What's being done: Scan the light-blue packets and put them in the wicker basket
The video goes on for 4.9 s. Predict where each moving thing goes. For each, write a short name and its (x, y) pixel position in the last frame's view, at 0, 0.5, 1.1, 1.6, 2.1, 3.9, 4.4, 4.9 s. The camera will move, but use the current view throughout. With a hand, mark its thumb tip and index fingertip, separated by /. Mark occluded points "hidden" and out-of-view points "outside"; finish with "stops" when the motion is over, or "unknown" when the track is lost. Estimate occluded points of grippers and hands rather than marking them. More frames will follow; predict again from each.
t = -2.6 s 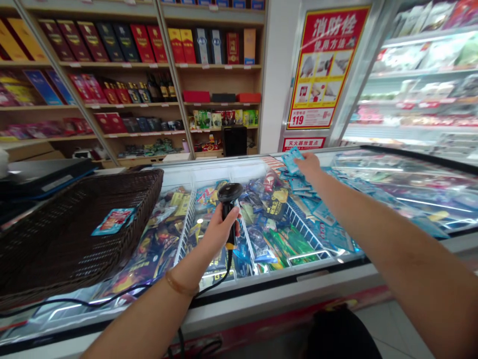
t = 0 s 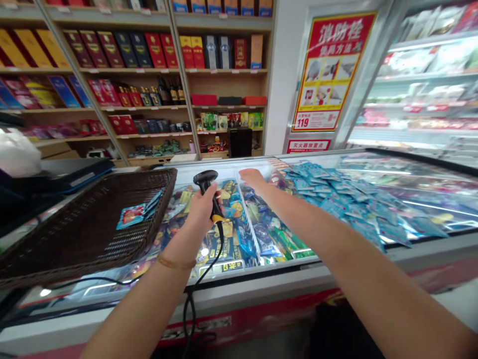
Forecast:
black handheld barcode scanner: (208, 190) (243, 200) (245, 200) (247, 201) (250, 201) (238, 198) (238, 198) (242, 199)
light-blue packet: hidden hidden (273, 164) (255, 177) (255, 174) (153, 200) stops
left hand: (222, 180)/(214, 190) (256, 202)/(248, 205) (258, 206)/(248, 208) (260, 209)/(251, 210) (263, 210)/(254, 210) (253, 197)/(242, 202) (253, 200)/(243, 204) (256, 201)/(246, 205)
right hand: (240, 175)/(239, 174) (312, 172)/(322, 166) (274, 164)/(277, 165) (256, 176)/(259, 178) (256, 172)/(257, 173) (316, 171)/(329, 169) (316, 169)/(324, 168) (260, 172)/(262, 170)

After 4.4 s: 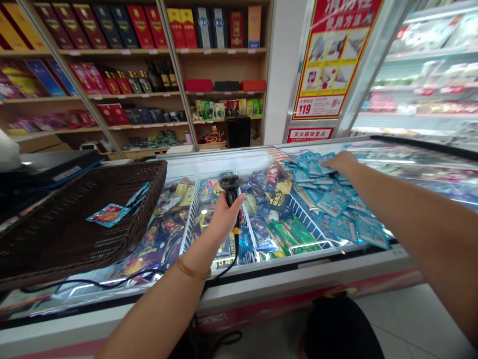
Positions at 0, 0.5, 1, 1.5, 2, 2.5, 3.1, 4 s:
black handheld barcode scanner: (230, 191) (234, 193) (244, 197) (243, 196) (234, 194) (101, 197) (198, 185) (230, 194)
light-blue packet: hidden (257, 165) (251, 167) (251, 166) (251, 170) (192, 188) (103, 214) (103, 214)
left hand: (246, 194)/(236, 198) (249, 195)/(239, 199) (259, 202)/(249, 205) (258, 204)/(248, 205) (247, 193)/(239, 200) (110, 180)/(113, 193) (204, 175)/(203, 184) (243, 192)/(235, 197)
right hand: (317, 158)/(325, 157) (255, 163)/(258, 160) (252, 165)/(256, 171) (252, 163)/(255, 168) (251, 171)/(251, 173) (157, 177)/(159, 175) (253, 177)/(249, 176) (313, 187)/(322, 183)

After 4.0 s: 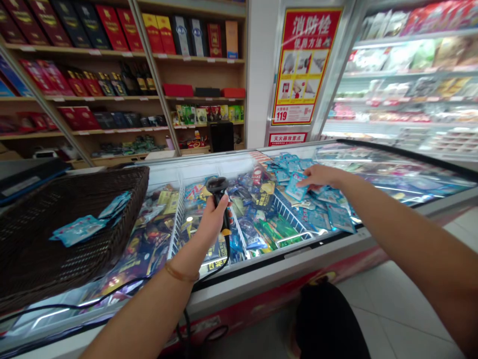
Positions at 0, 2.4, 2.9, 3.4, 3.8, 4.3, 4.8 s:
black handheld barcode scanner: (219, 196) (77, 215) (204, 188) (213, 196) (212, 195) (220, 196) (229, 197)
light-blue packet: (297, 187) hidden (87, 243) stops
light-blue packet: hidden hidden hidden (308, 215) (243, 184) (234, 174) (237, 170)
left hand: (231, 194)/(224, 199) (96, 196)/(93, 210) (218, 180)/(211, 190) (228, 195)/(220, 200) (227, 194)/(219, 200) (234, 198)/(226, 202) (241, 204)/(233, 207)
right hand: (293, 185)/(300, 181) (141, 190)/(147, 190) (274, 201)/(276, 196) (310, 224)/(299, 209) (239, 184)/(243, 184) (235, 171)/(235, 174) (237, 168)/(238, 169)

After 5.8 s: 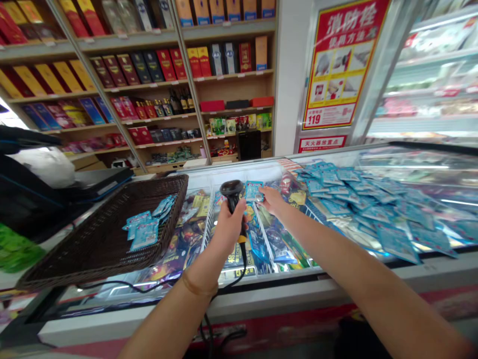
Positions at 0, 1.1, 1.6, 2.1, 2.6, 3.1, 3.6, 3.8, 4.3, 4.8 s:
black handheld barcode scanner: (233, 198) (239, 196) (249, 203) (240, 199) (239, 200) (245, 201) (246, 202) (245, 202) (167, 192) (151, 204)
light-blue packet: (254, 191) (136, 220) stops
light-blue packet: hidden hidden (396, 239) (334, 206) (253, 174) (251, 174) (246, 175) (245, 177) (213, 178) (191, 187)
left hand: (247, 196)/(240, 204) (250, 190)/(243, 198) (260, 204)/(254, 211) (252, 200)/(245, 205) (251, 201)/(245, 205) (261, 207)/(251, 208) (261, 209)/(252, 209) (260, 209)/(251, 210) (180, 180)/(176, 191) (162, 192)/(161, 202)
right hand: (256, 187)/(260, 187) (296, 198)/(296, 197) (397, 243)/(391, 226) (336, 212)/(333, 200) (252, 173)/(253, 175) (251, 171)/(253, 177) (245, 171)/(246, 176) (245, 173)/(248, 179) (216, 177)/(216, 174) unknown

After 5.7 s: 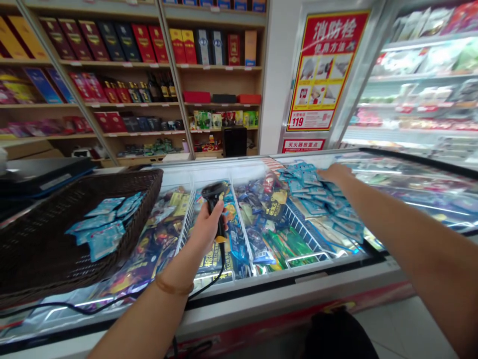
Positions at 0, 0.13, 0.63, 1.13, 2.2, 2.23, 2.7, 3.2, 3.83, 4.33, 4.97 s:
black handheld barcode scanner: (214, 201) (216, 200) (223, 201) (226, 203) (232, 204) (232, 204) (205, 200) (84, 211) (215, 199) (232, 202) (233, 202)
light-blue packet: hidden hidden (326, 162) (245, 172) (240, 172) (240, 172) (224, 181) (181, 203) (105, 242) stops
left hand: (226, 199)/(221, 206) (228, 200)/(222, 207) (235, 205)/(229, 209) (242, 211)/(232, 211) (243, 215)/(236, 216) (243, 215)/(236, 216) (218, 194)/(214, 204) (103, 192)/(107, 206) (228, 192)/(223, 200) (246, 209)/(238, 212) (245, 209)/(238, 214)
right hand: (314, 171)/(325, 171) (315, 179)/(327, 175) (325, 162)/(325, 161) (245, 174)/(250, 175) unknown

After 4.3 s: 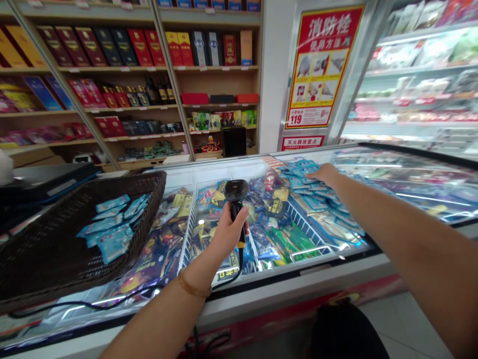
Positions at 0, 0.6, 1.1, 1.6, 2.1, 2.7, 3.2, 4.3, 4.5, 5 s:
black handheld barcode scanner: (236, 200) (237, 200) (247, 205) (248, 205) (234, 205) (110, 221) (210, 190) (235, 202) (240, 203) (247, 205)
light-blue packet: hidden (254, 179) (256, 177) (256, 176) hidden hidden (111, 203) stops
light-blue packet: hidden hidden hidden hidden hidden hidden hidden (264, 185) (257, 175) (253, 173)
left hand: (250, 206)/(242, 210) (249, 206)/(242, 211) (260, 214)/(252, 215) (259, 215)/(253, 216) (246, 205)/(239, 211) (127, 206)/(130, 219) (223, 187)/(218, 196) (246, 207)/(240, 212) (252, 210)/(245, 214) (259, 218)/(251, 217)
right hand: (306, 176)/(315, 174) (257, 177)/(257, 180) (260, 176)/(262, 179) (260, 176)/(262, 179) unknown

